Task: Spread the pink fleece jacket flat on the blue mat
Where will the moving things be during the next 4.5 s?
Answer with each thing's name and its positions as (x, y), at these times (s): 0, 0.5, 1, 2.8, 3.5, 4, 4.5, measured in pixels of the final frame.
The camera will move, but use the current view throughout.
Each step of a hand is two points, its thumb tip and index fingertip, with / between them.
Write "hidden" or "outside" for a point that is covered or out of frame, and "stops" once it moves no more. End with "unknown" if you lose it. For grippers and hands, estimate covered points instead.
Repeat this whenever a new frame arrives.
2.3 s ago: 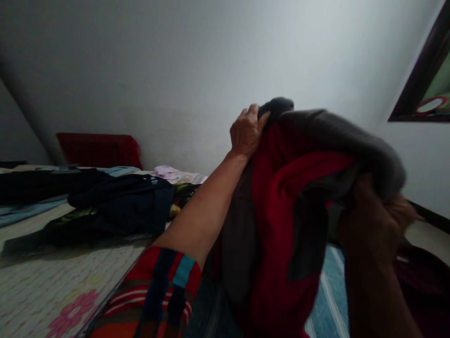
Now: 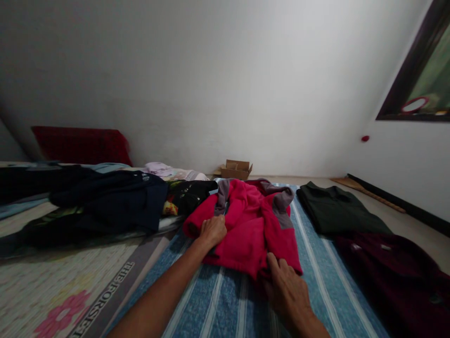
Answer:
pink fleece jacket with grey trim: (246, 228) (253, 231) (252, 258) (256, 260) (266, 238) stops
left hand: (222, 226)/(225, 225) (201, 223)/(202, 226) (196, 257)/(194, 254) (237, 244)/(233, 243) (271, 206)/(269, 204) (274, 211)/(269, 205) (276, 211)/(271, 205)
right hand: (271, 279)/(267, 258) (361, 269)/(359, 262) (355, 296)/(351, 289) (336, 257)/(339, 253) (333, 227)/(327, 227) unknown

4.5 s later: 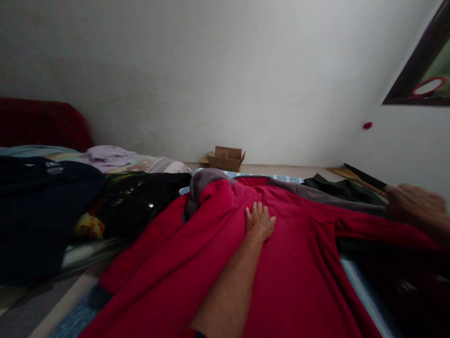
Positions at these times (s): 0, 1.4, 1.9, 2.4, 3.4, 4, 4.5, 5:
pink fleece jacket with grey trim: (260, 258) (255, 244) (250, 242) (248, 239) (257, 271) (257, 291) (255, 295) (250, 277)
left hand: (275, 218)/(268, 208) (255, 204)/(251, 198) unknown

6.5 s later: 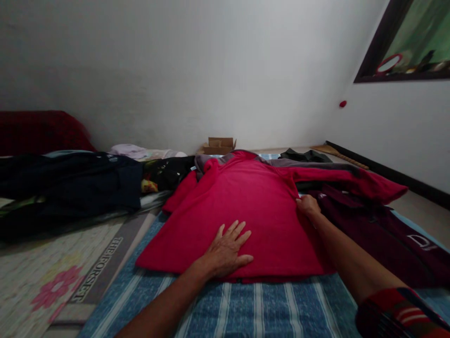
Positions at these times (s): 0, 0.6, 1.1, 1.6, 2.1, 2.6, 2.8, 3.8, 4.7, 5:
left hand: (252, 260)/(252, 234) (256, 270)/(257, 277) (257, 279)/(252, 280) (287, 219)/(282, 212) (292, 223)/(281, 207) (237, 199)/(229, 193) (222, 198)/(214, 192) (210, 172)/(206, 172) (197, 171)/(196, 171) (195, 167)/(193, 168)
right hand: (296, 200)/(297, 204) (297, 201)/(299, 206) (297, 201)/(298, 201) (294, 195)/(296, 202) (294, 194)/(295, 197) (281, 203)/(281, 199) (278, 207)/(282, 199) (277, 209)/(282, 203) stops

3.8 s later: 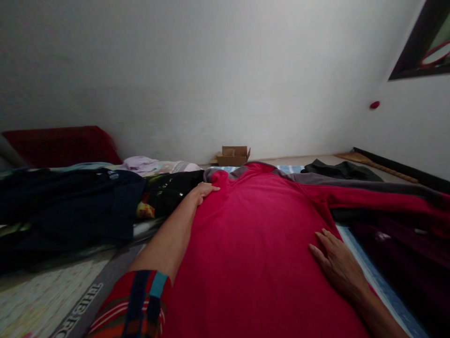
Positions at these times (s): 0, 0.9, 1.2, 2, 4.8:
pink fleece jacket with grey trim: (260, 244) (257, 239) (257, 240) (248, 237) (257, 245)
left hand: (222, 188)/(218, 187) (207, 186)/(207, 186) (205, 182)/(202, 183) (200, 204)/(202, 206) (195, 219)/(195, 219)
right hand: (311, 246)/(315, 235) (312, 248)/(315, 236) (315, 250)/(317, 237) (206, 241)/(211, 223) unknown

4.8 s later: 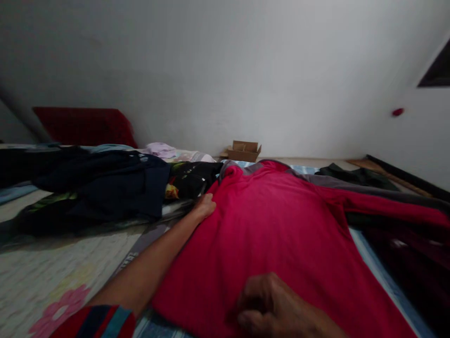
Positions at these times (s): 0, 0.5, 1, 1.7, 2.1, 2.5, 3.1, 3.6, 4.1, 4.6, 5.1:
pink fleece jacket with grey trim: (274, 235) (270, 234) (274, 236) (274, 242) (273, 241) (273, 240) (275, 244) (277, 240) (276, 240) (273, 239) (270, 224)
left hand: (215, 206)/(215, 205) (213, 206)/(214, 207) (212, 207)/(211, 211) (212, 204)/(210, 205) (220, 206)/(225, 206) (220, 207)/(220, 206) (218, 207)/(221, 209) (222, 204)/(228, 197) (221, 209)/(229, 201) (229, 212)/(229, 203) (244, 170)/(241, 163)

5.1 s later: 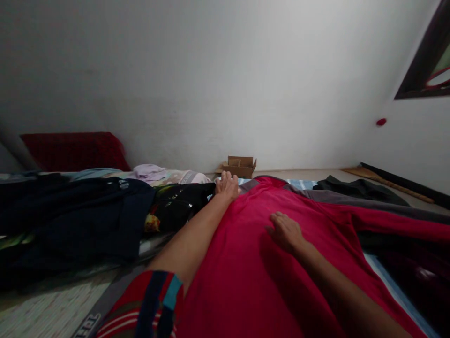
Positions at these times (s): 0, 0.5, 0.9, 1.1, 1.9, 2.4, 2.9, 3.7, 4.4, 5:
pink fleece jacket with grey trim: (271, 255) (268, 244) (270, 245) (271, 244) (271, 245) (271, 245) (271, 245) (271, 245) (273, 247) (275, 248)
left hand: (239, 191)/(235, 182) (231, 183)/(231, 183) (234, 192)/(233, 192) (237, 189)/(238, 191) (238, 198)/(239, 201) (248, 196)/(251, 195) (264, 198)/(263, 191) (261, 197)/(260, 194) (262, 198)/(260, 196) (265, 198)/(260, 193)
right hand: (269, 227)/(271, 224) (244, 224)/(249, 213) (245, 223)/(248, 215) (245, 222)/(249, 215) (246, 222)/(250, 216) (246, 221)/(250, 214) (246, 220)/(249, 210) (283, 192)/(279, 189) unknown

